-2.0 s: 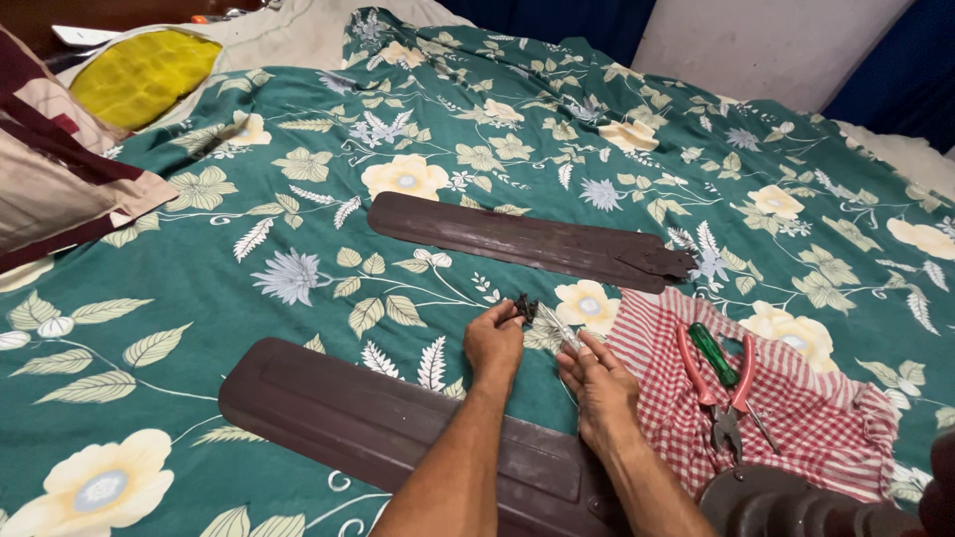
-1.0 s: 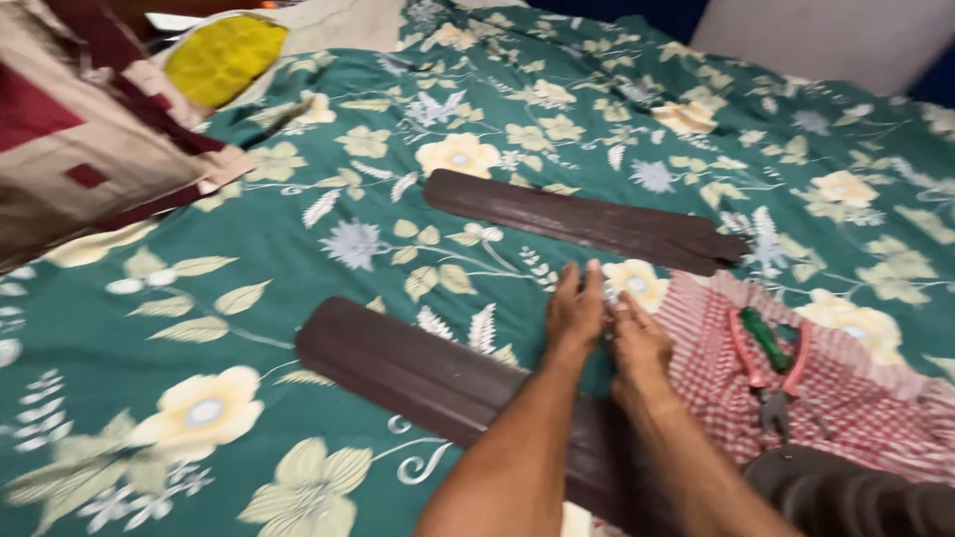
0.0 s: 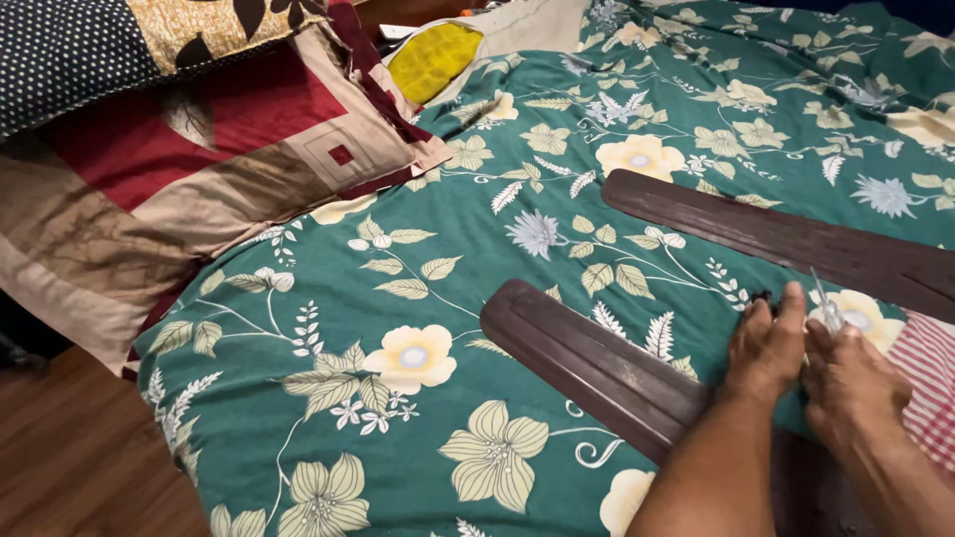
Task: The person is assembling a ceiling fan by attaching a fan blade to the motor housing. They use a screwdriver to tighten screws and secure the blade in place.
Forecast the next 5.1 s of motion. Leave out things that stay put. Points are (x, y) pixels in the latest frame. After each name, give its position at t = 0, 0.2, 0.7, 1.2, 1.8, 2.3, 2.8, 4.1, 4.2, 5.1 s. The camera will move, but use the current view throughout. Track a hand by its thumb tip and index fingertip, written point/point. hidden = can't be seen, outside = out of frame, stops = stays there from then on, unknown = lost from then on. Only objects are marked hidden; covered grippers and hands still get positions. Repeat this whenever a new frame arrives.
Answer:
clear-handled screwdriver: (825, 307) (820, 329) (824, 325) (811, 328) (799, 308) (798, 311) (791, 311) (871, 379) (889, 413) outside
brown fan blade: (634, 391) (634, 391) (634, 391) (634, 391) (634, 391) (634, 391) (634, 391) (634, 391) (634, 391) (658, 444)
left hand: (796, 282)/(757, 299) (779, 283)/(757, 302) (767, 333)/(741, 296) (775, 337)/(750, 291) (769, 340)/(750, 292) (769, 339)/(758, 296) (767, 341)/(764, 297) (802, 364)/(782, 320) (812, 378)/(793, 333) outside/(924, 514)
right hand: (851, 331)/(833, 322) (837, 342)/(823, 334) (847, 340)/(842, 334) (801, 340)/(797, 322) (779, 318)/(781, 309) (768, 323)/(786, 306) (768, 327)/(786, 306) (833, 386)/(827, 378) (849, 414)/(845, 417) outside

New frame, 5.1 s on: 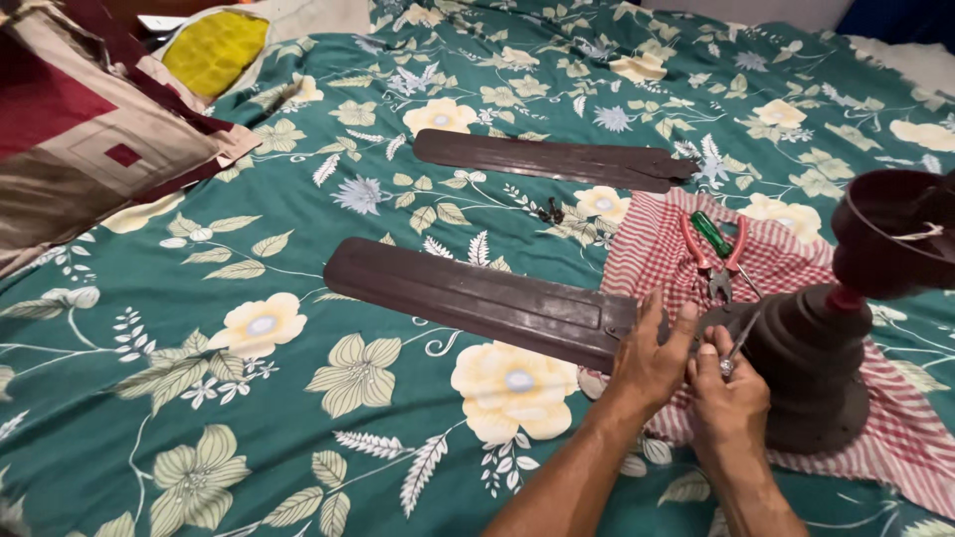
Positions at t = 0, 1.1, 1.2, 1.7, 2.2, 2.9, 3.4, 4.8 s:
clear-handled screwdriver: (733, 355) (706, 396) (708, 395) (722, 344) (729, 304) (730, 295) (728, 295) (717, 310)
left hand: (692, 310)/(653, 289) (629, 350)/(633, 377) (630, 352)/(633, 374) (699, 337)/(705, 309) (707, 330)/(719, 318) (706, 328)/(713, 314) stops
right hand: (707, 345)/(712, 329) (673, 371)/(679, 378) (675, 370)/(673, 382) (734, 362)/(734, 335) (739, 306)/(732, 294) (723, 291)/(734, 287) (724, 305)/(744, 310) (715, 313)/(719, 292)

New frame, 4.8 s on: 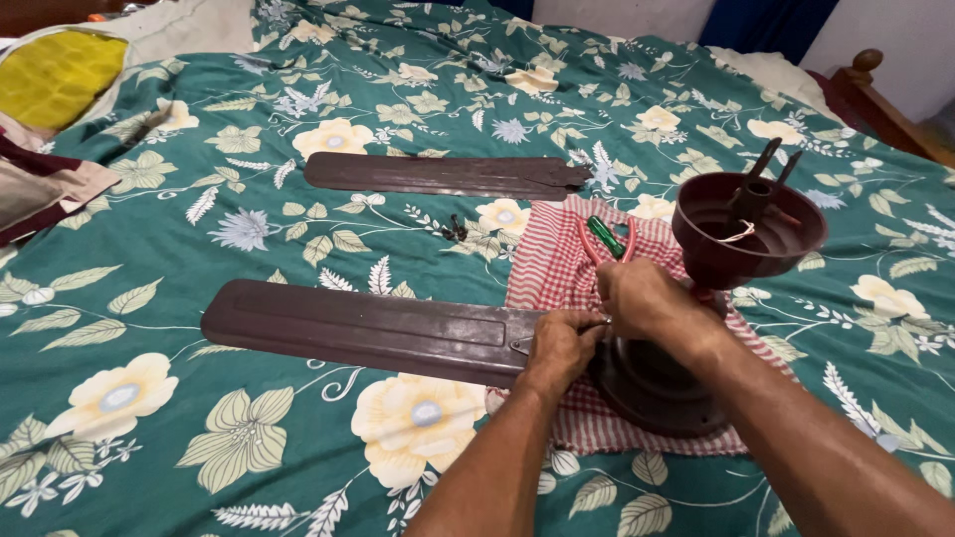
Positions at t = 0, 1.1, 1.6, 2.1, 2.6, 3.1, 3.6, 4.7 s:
brown fan blade: (392, 334) (406, 332) (417, 335) (409, 334) (407, 329) stops
right hand: (608, 317)/(610, 298) (610, 319)/(619, 302) (619, 308)/(616, 300) (622, 312)/(615, 305) (625, 313)/(619, 316) (612, 311)/(589, 318) (599, 311)/(593, 311) (616, 315)/(597, 316)

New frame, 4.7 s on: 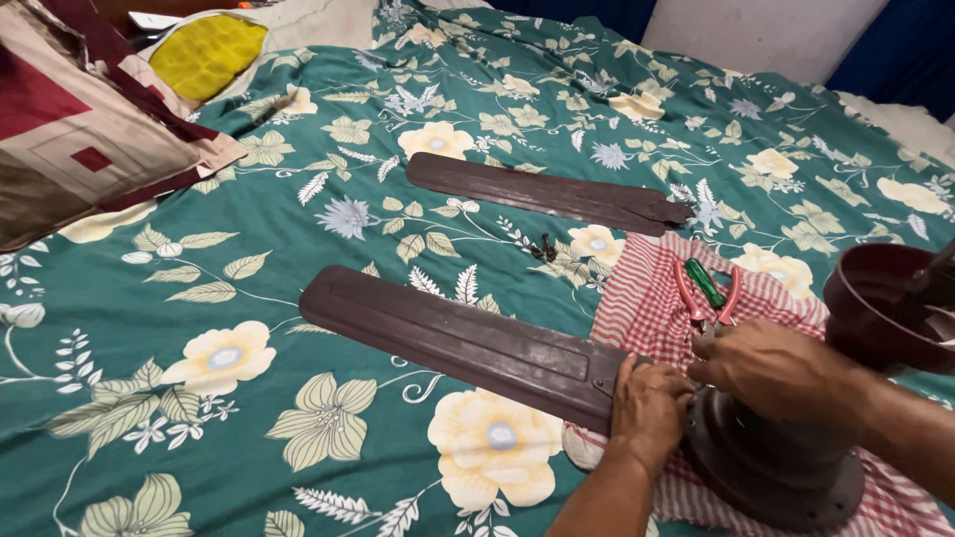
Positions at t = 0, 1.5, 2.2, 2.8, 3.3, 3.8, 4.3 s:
clear-handled screwdriver: (701, 358) (703, 389) (705, 378) (709, 379) (706, 378) (706, 376) (708, 365)
right hand: (720, 376)/(695, 372) (732, 394)/(708, 378) (734, 370)/(717, 367) (741, 384)/(740, 380) (727, 370)/(721, 370) (733, 382)/(735, 383) (729, 380)/(714, 378)

